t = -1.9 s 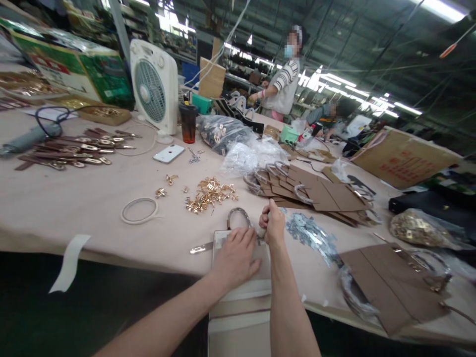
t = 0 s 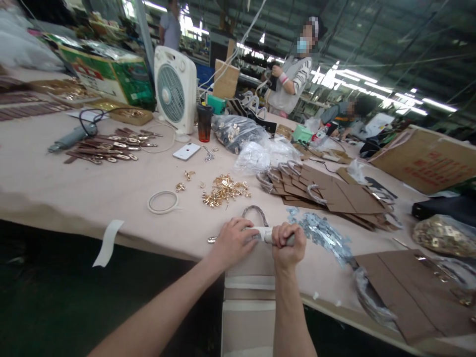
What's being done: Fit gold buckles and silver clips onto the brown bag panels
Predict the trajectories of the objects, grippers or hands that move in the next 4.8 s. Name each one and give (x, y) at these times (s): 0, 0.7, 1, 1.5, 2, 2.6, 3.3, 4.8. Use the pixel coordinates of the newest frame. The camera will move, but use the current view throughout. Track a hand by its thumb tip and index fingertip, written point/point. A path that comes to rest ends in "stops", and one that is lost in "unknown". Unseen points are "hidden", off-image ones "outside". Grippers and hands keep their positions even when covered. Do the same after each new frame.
hand tool with cream wrapped handle: (268, 235) (265, 235) (265, 234) (261, 230) (258, 230) (259, 225) (257, 229) (254, 235)
right hand: (299, 228)/(287, 239) (289, 235)/(277, 244) (290, 233)/(278, 242) (282, 224)/(273, 234) (271, 206)/(265, 220) (266, 196)/(263, 208) (271, 209)/(266, 222) (270, 224)/(265, 238)

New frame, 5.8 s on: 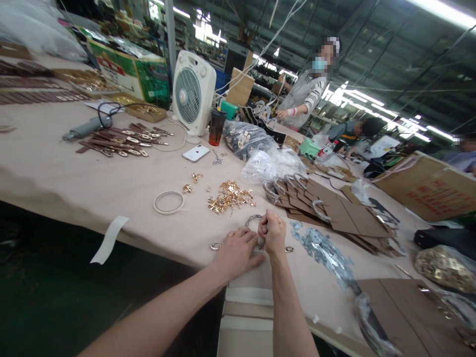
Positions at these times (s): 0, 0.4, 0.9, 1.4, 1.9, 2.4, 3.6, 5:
hand tool with cream wrapped handle: (261, 240) (260, 245) (261, 243) (261, 241) (274, 244) (269, 242) (247, 245) (251, 248)
left hand: (263, 258)/(260, 243) (262, 254)/(261, 244) (265, 257)/(262, 238) (264, 258)/(263, 237) (266, 260)/(263, 238) (265, 258)/(263, 238) (241, 257)/(243, 240) (238, 252)/(247, 242)
right hand: (269, 211)/(264, 224) (275, 226)/(268, 239) (275, 226)/(270, 240) (274, 227)/(268, 241) (304, 234)/(296, 246) (287, 226)/(280, 238) (273, 240)/(265, 254) (276, 241)/(266, 251)

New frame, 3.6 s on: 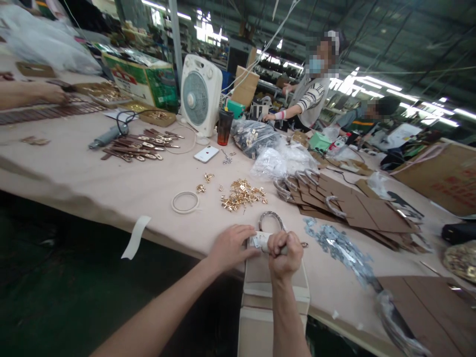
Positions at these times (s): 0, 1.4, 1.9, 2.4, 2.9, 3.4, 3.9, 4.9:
hand tool with cream wrapped handle: (264, 241) (267, 244) (260, 242) (259, 238) (259, 236) (258, 235) (257, 236) (327, 273)
right hand: (290, 236)/(282, 249) (292, 236)/(282, 247) (280, 237)/(271, 248) (273, 226)/(265, 237) (279, 216)/(271, 227) (269, 205)/(264, 217) (269, 217)/(264, 230) (339, 242)/(328, 252)

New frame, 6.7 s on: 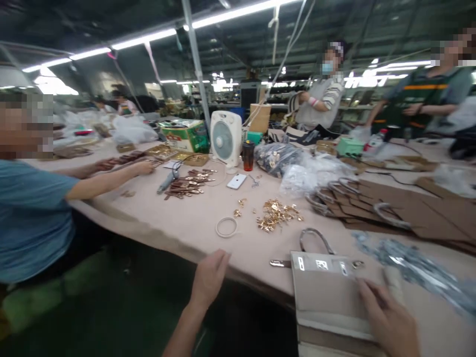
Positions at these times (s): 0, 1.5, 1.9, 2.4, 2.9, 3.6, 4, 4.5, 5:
beige bag panel with handle: (336, 317) (340, 333) stops
left hand: (228, 254)/(226, 267) (316, 285)/(308, 291) (314, 282)/(306, 289) (317, 283)/(310, 289) (316, 283)/(311, 289) (317, 283)/(317, 288) (321, 284)/(327, 280) (317, 293)/(318, 251) (319, 288)/(316, 287)
right hand: (359, 285)/(360, 284) (324, 287)/(322, 292) (323, 286)/(320, 290) (371, 271)/(367, 271) (355, 265)/(354, 270) (344, 259)/(344, 255) (352, 255)/(351, 251) (315, 283)/(306, 274) (319, 282)/(316, 285)

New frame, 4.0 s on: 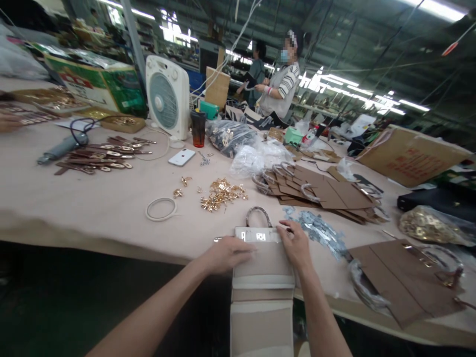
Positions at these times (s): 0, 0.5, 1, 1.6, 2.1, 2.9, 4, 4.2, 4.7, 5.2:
left hand: (252, 257)/(258, 252) (248, 265)/(254, 228) (250, 260)/(247, 260) (249, 257)/(247, 265) (251, 253)/(250, 261) (253, 257)/(250, 264) (247, 253)/(249, 224) (244, 253)/(252, 226) (245, 250)/(253, 238) (248, 247)/(249, 249)
right hand: (280, 227)/(280, 224) (246, 257)/(240, 250) (250, 255)/(247, 259) (254, 256)/(251, 262) (276, 245)/(274, 244) (262, 234)/(260, 236) (265, 226)/(263, 222) (268, 235)/(265, 230) (252, 250)/(247, 250) (253, 250)/(250, 247)

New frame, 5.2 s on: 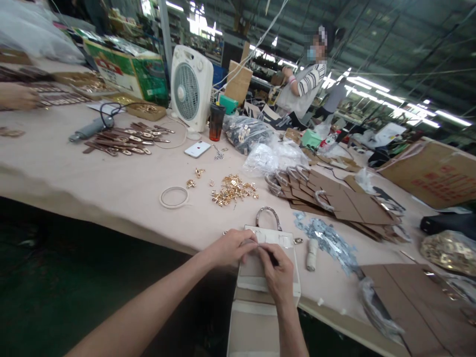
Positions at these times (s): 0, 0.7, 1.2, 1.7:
left hand: (256, 247)/(256, 248) (255, 243)/(251, 249) (252, 268)/(253, 268) (252, 269)/(253, 268)
right hand: (261, 251)/(258, 247) (257, 255)/(252, 256) (263, 236)/(260, 237) (255, 234)/(253, 238)

